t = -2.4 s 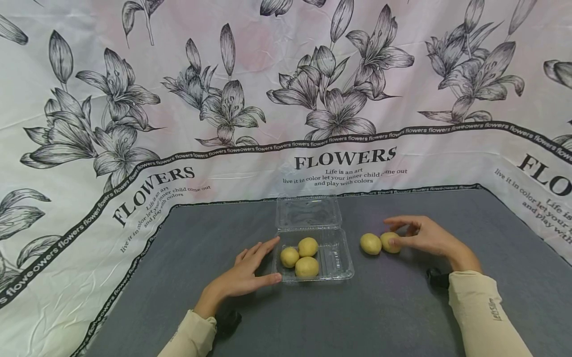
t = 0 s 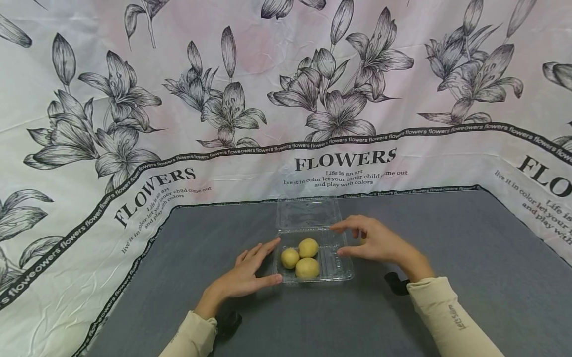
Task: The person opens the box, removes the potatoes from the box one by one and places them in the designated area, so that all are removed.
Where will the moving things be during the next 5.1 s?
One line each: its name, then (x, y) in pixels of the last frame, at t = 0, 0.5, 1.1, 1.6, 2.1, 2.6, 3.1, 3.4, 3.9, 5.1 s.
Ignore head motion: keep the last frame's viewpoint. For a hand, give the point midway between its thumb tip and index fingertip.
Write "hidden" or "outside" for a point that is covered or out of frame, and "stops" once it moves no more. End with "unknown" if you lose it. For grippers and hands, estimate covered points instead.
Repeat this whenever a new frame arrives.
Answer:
right hand: (337, 241) (330, 245) (322, 252) (317, 257) (314, 262) (313, 260) (314, 248) (312, 249) (309, 257) (307, 265)

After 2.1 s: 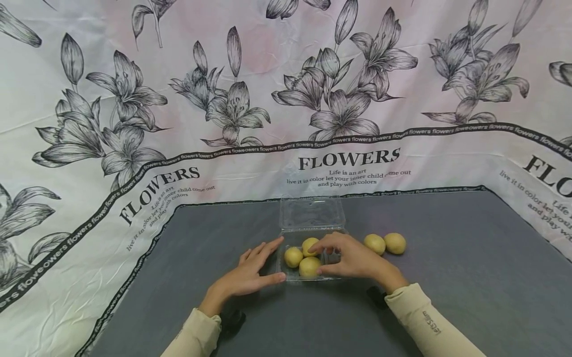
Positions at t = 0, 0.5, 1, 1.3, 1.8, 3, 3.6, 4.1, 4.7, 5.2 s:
right hand: (317, 261) (317, 259) (317, 247) (316, 248) (313, 256) (311, 264) (311, 264) (312, 265) (312, 262) (314, 259)

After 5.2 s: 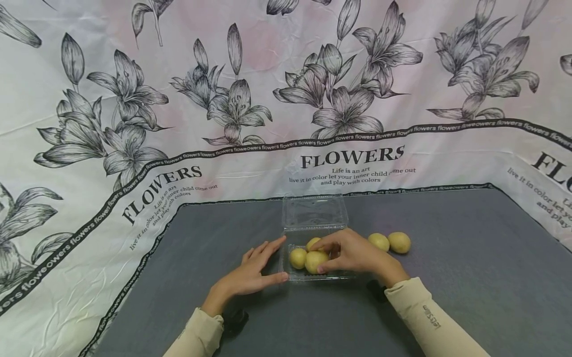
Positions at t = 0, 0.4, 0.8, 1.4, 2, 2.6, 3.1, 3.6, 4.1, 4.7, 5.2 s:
large oval yellow potato: (316, 263) (318, 262) (319, 261) (322, 258) (331, 254) (344, 250) (355, 246) (372, 240) (389, 232) (407, 228) (415, 229)
right hand: (317, 259) (318, 259) (319, 259) (324, 255) (332, 251) (344, 247) (356, 244) (373, 239) (389, 230) (407, 226) (417, 226)

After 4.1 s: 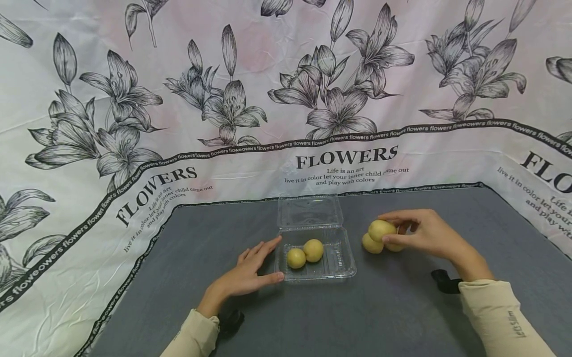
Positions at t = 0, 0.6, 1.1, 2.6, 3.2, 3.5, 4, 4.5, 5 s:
large oval yellow potato: (382, 231) (401, 227) (408, 228) (417, 238) stops
right hand: (383, 229) (400, 225) (410, 225) (417, 234) (415, 236) (414, 236) (414, 236) (418, 232) (415, 221)

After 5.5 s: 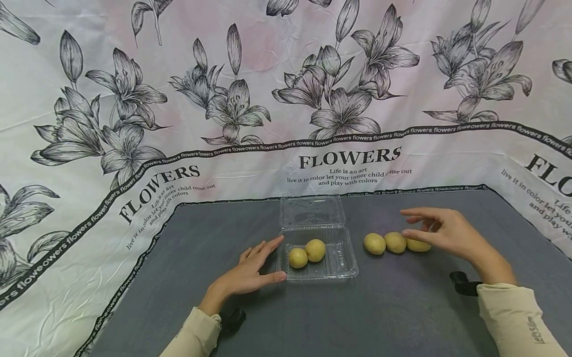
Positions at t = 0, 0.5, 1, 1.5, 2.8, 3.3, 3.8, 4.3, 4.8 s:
right hand: (405, 222) (389, 225) (370, 232) (353, 241) (328, 249) (323, 251) (320, 252) stops

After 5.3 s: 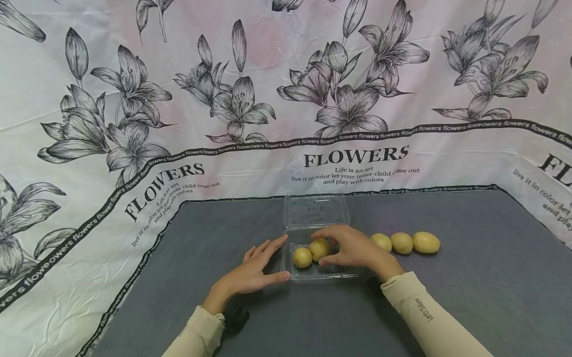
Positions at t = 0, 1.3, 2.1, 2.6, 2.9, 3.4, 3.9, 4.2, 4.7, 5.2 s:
round yellow potato: (319, 250) (321, 258) (322, 258) (321, 256) (321, 255) (321, 253) (324, 252) (327, 251) (332, 248) (342, 247)
right hand: (320, 249) (319, 259) (319, 258) (318, 257) (318, 256) (319, 253) (322, 253) (323, 252) (328, 249) (338, 248)

